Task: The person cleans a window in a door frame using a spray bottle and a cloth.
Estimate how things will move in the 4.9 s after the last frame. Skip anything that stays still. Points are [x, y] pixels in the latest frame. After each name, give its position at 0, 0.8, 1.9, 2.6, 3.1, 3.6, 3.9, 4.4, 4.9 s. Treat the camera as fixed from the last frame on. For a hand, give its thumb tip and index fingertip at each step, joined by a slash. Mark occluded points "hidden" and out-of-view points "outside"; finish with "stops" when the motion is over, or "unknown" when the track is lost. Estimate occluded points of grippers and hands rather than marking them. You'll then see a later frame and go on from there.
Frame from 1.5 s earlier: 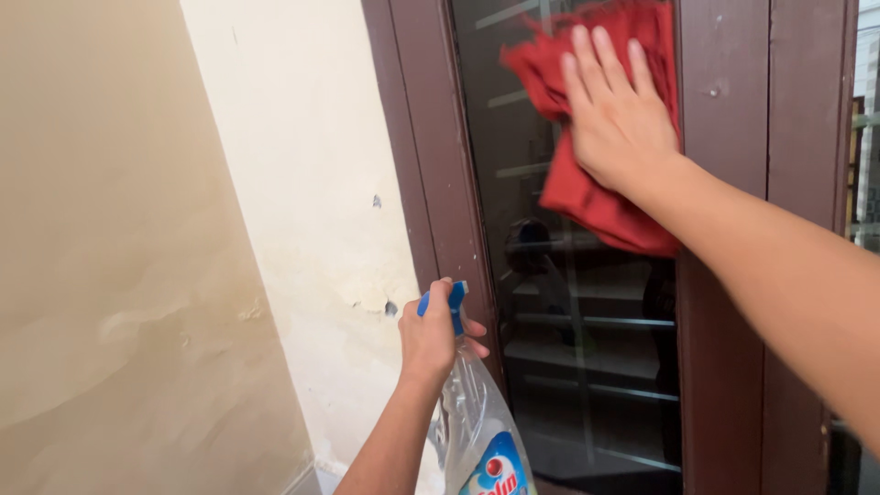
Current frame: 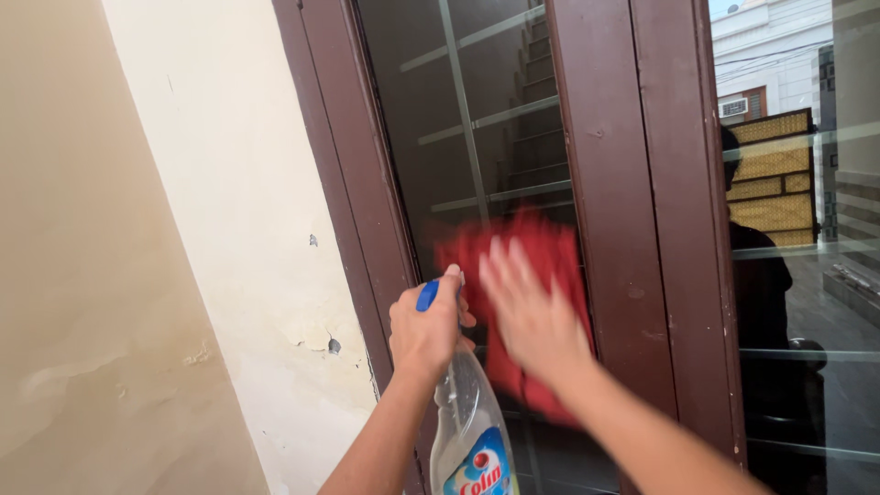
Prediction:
red cloth: [523, 309] [506, 189] [499, 163] [543, 328] [489, 133] [531, 388] [522, 189] [530, 313] [534, 278]
clear spray bottle with blue nozzle: [467, 419] [464, 407] [456, 380] [427, 364] [428, 354] [434, 367] stops
left hand: [455, 270]/[466, 311] [466, 259]/[473, 302] [434, 239]/[437, 270] [413, 257]/[399, 224] [415, 257]/[404, 220] [409, 253]/[401, 224] [418, 251]/[403, 222] [418, 247]/[403, 219] [420, 237]/[410, 219]
right hand: [512, 313]/[493, 262] [490, 190]/[476, 131] [485, 157]/[472, 93] [539, 343]/[525, 282] [464, 131]/[446, 73] [507, 411]/[479, 389] [510, 181]/[490, 132] [518, 317]/[493, 271] [519, 267]/[498, 216]

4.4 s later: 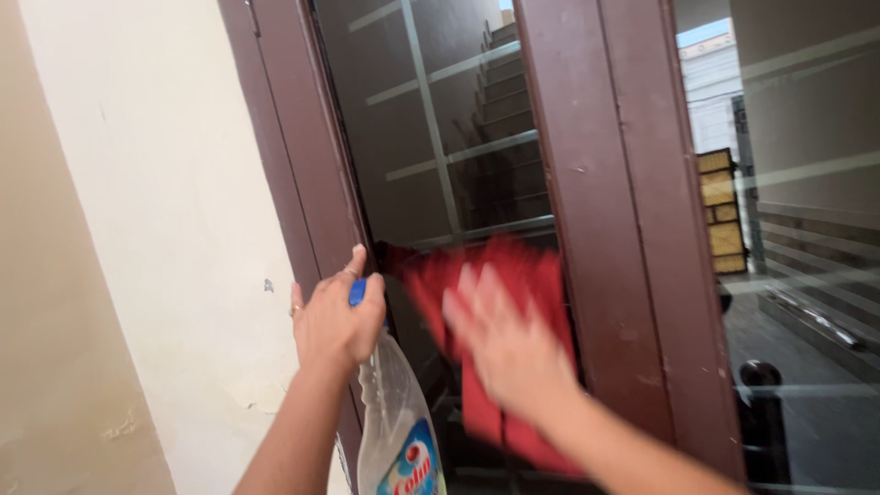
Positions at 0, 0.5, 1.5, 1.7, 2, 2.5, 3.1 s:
red cloth: [498, 344] [499, 305] [471, 252] [515, 305] [495, 86] [468, 162] outside
clear spray bottle with blue nozzle: [395, 412] [398, 408] [396, 289] [420, 282] [435, 272] [409, 262] [430, 215]
left hand: [375, 280]/[357, 252] [377, 268]/[365, 252] [377, 147]/[372, 128] [388, 140]/[383, 121] [396, 145]/[394, 121] [386, 130]/[369, 92] [392, 108]/[395, 91]
right hand: [485, 349]/[456, 301] [482, 295]/[458, 242] [456, 244]/[433, 205] [499, 311]/[459, 273] [468, 69]/[461, 2] [435, 156]/[411, 108] outside

